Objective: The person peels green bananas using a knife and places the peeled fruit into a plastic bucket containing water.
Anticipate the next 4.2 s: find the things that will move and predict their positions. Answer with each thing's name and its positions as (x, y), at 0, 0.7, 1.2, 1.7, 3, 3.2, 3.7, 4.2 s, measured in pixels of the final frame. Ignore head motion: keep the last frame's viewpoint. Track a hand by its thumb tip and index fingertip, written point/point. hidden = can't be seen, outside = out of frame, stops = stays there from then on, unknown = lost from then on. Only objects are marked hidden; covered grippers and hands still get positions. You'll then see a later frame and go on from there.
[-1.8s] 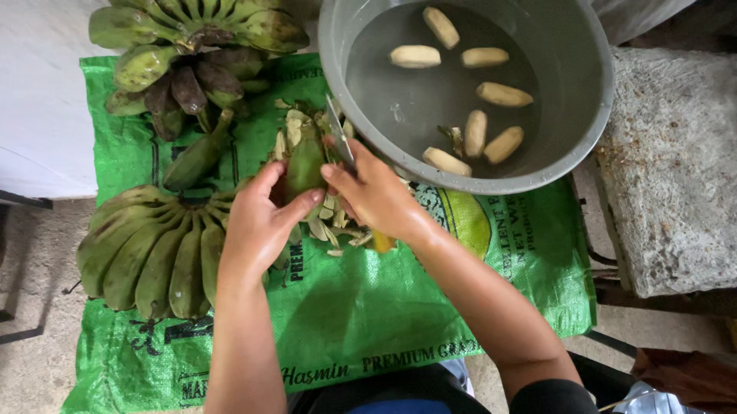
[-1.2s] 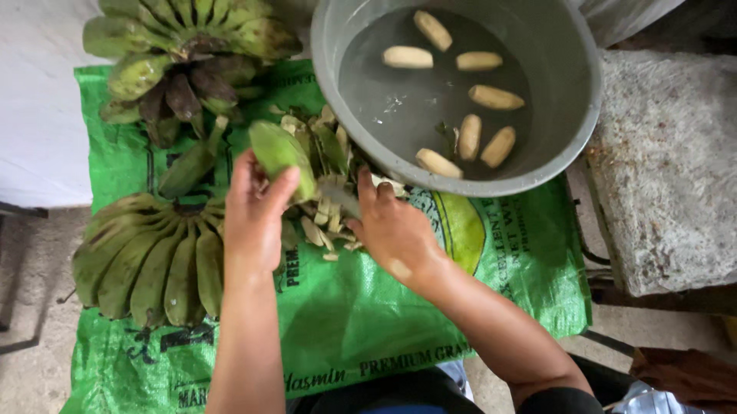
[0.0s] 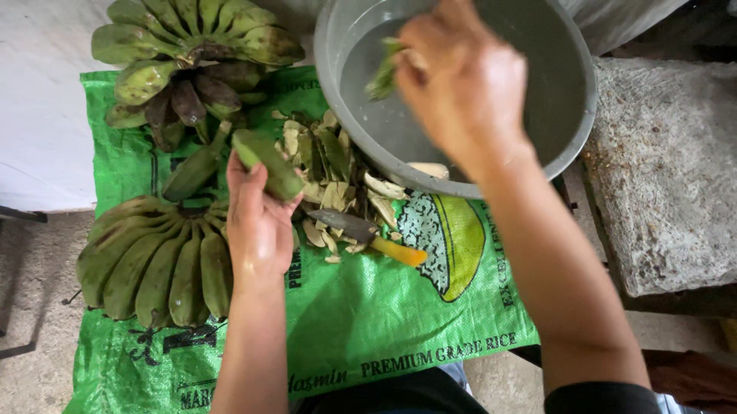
green banana with trimmed ends: (267, 164) (311, 156) (283, 153) (332, 185) (338, 192) (331, 194) (332, 205) (308, 176)
knife with yellow handle: (366, 235) (363, 230) (372, 219) (369, 201) (361, 209) (358, 211) (358, 201) (371, 216)
left hand: (257, 166)/(245, 136) (328, 180)/(303, 142) (306, 176)/(270, 139) (341, 206)/(324, 156) (340, 212)/(328, 168) (338, 214)/(324, 166) (348, 227)/(343, 189) (307, 178)/(305, 162)
right hand: (413, 59)/(419, 51) (358, 255)/(377, 230) (376, 217)/(381, 212) (361, 203)/(369, 169) (344, 214)/(354, 162) (339, 221)/(342, 166) (345, 203)/(353, 173) (354, 183)/(359, 151)

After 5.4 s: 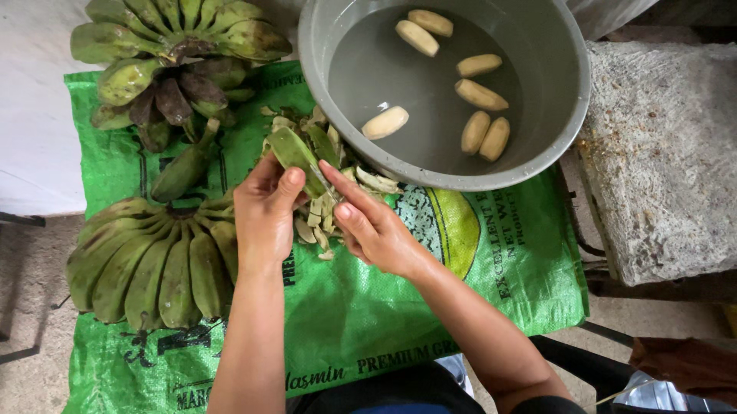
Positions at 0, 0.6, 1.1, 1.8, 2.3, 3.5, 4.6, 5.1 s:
green banana with trimmed ends: (297, 160) (301, 160) (299, 162) (297, 163) (302, 162) (301, 130) (261, 119) (276, 132)
knife with yellow handle: (347, 207) (349, 202) (350, 207) (343, 206) (349, 201) (342, 166) (339, 174) (329, 182)
left hand: (295, 171)/(296, 145) (306, 171)/(296, 143) (302, 171)/(294, 144) (311, 181)/(289, 141) (314, 179)/(296, 143) (320, 155)/(282, 100) (253, 118)/(244, 99) (278, 139)/(248, 105)
right hand: (337, 207)/(324, 166) (341, 196)/(325, 166) (345, 195)/(325, 166) (330, 196)/(320, 161) (338, 186)/(322, 160) (332, 142)/(311, 115) (341, 118)/(307, 104) (319, 161)/(309, 146)

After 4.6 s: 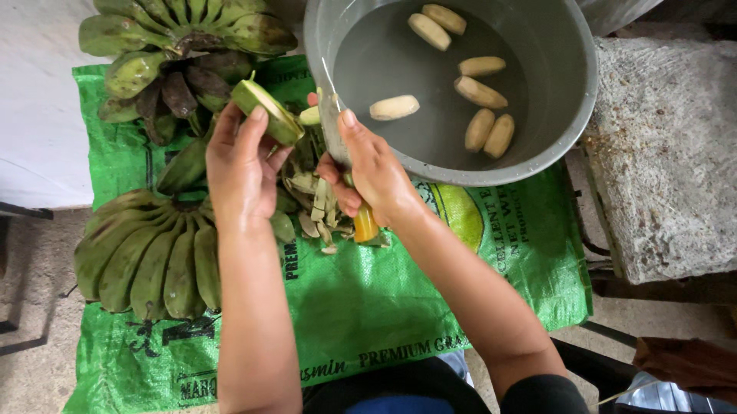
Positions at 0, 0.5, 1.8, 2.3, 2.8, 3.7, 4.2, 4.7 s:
green banana with trimmed ends: (268, 113) (282, 125) (284, 146) (248, 128) (299, 137) (301, 139) (301, 154) (296, 139)
knife with yellow handle: (344, 168) (334, 176) (347, 186) (347, 184) (334, 169) (330, 158) (354, 173) (337, 178)
left hand: (260, 111)/(252, 92) (284, 132)/(255, 98) (272, 154)/(267, 112) (234, 138)/(219, 106) (308, 156)/(289, 110) (314, 162)/(289, 116) (302, 165)/(289, 121) (297, 154)/(279, 112)
right hand: (348, 111)/(314, 98) (325, 155)/(315, 141) (335, 157)/(340, 194) (333, 148)/(333, 168) (322, 164)/(325, 118) (320, 152)/(320, 111) (342, 137)/(332, 162) (327, 167)/(327, 128)

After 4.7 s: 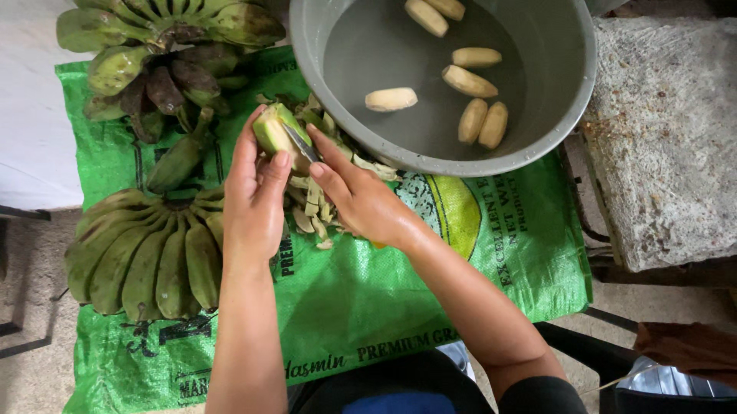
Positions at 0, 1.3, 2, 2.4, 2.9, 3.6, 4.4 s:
green banana with trimmed ends: (282, 137) (291, 154) (287, 153) (300, 162) (312, 170) (302, 163) (315, 173)
knife with yellow handle: (327, 176) (348, 181) (356, 181) (350, 206) (355, 200) (349, 198) (352, 176)
left hand: (283, 153)/(264, 110) (285, 155)/(277, 122) (258, 152)/(272, 131) (269, 153)/(291, 147) (283, 161)/(304, 142) (276, 159)/(287, 135) (291, 168)/(300, 145)
right hand: (316, 166)/(314, 124) (335, 156)/(328, 172) (343, 170)/(348, 176) (331, 217)/(335, 150) (340, 211)/(343, 144) (333, 199)/(334, 149) (335, 177)/(339, 131)

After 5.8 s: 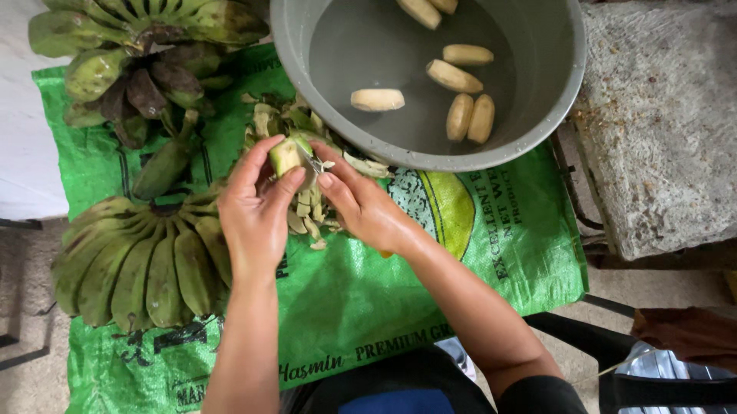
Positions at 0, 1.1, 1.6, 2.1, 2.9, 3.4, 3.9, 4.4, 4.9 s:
green banana with trimmed ends: (291, 161) (294, 171) (278, 153) (282, 156) (288, 159) (286, 158) (273, 153) (270, 153) (287, 163)
knife with yellow handle: (335, 187) (361, 193) (339, 202) (340, 195) (352, 200) (361, 202) (342, 203) (340, 212) (350, 210)
left hand: (300, 172)/(280, 140) (288, 169)/(287, 139) (273, 151)/(257, 122) (275, 157)/(265, 125) (272, 151)/(275, 129) (263, 144)/(275, 134) (252, 147)/(250, 131) (247, 147)/(248, 129) (272, 160)/(270, 124)
right hand: (320, 177)/(313, 139) (339, 154)/(357, 202) (318, 182)/(308, 184) (324, 174)/(310, 164) (331, 166)/(351, 210) (340, 161)/(357, 211) (326, 185)/(324, 164) (325, 178)/(311, 166) (331, 183)/(317, 154)

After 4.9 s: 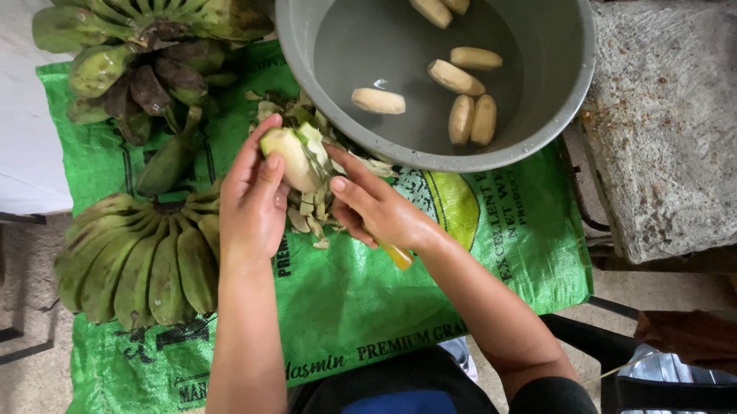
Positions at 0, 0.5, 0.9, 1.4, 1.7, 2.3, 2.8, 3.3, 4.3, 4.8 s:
green banana with trimmed ends: (291, 159) (278, 155) (279, 157) (290, 150) (285, 157) (289, 162) (268, 153) (266, 154) (278, 158) (279, 158)
knife with yellow handle: (355, 207) (344, 208) (343, 205) (348, 203) (344, 201) (362, 197) (347, 201) (332, 212) (343, 209) (359, 212)
left hand: (277, 156)/(275, 119) (298, 164)/(272, 126) (299, 164)/(278, 130) (314, 156)/(277, 120) (308, 154)/(281, 131) (301, 160)/(281, 127) (263, 135)/(237, 130) (251, 135)/(236, 137) (261, 142)/(257, 123) (259, 147)/(259, 125)
right hand: (336, 180)/(322, 150) (323, 194)/(310, 156) (325, 187)/(311, 155) (322, 182)/(322, 154) (317, 186)/(322, 162) (338, 168)/(321, 175) (328, 165)/(330, 203) (313, 201)/(314, 169) (328, 185)/(331, 214) (342, 173)/(334, 205)

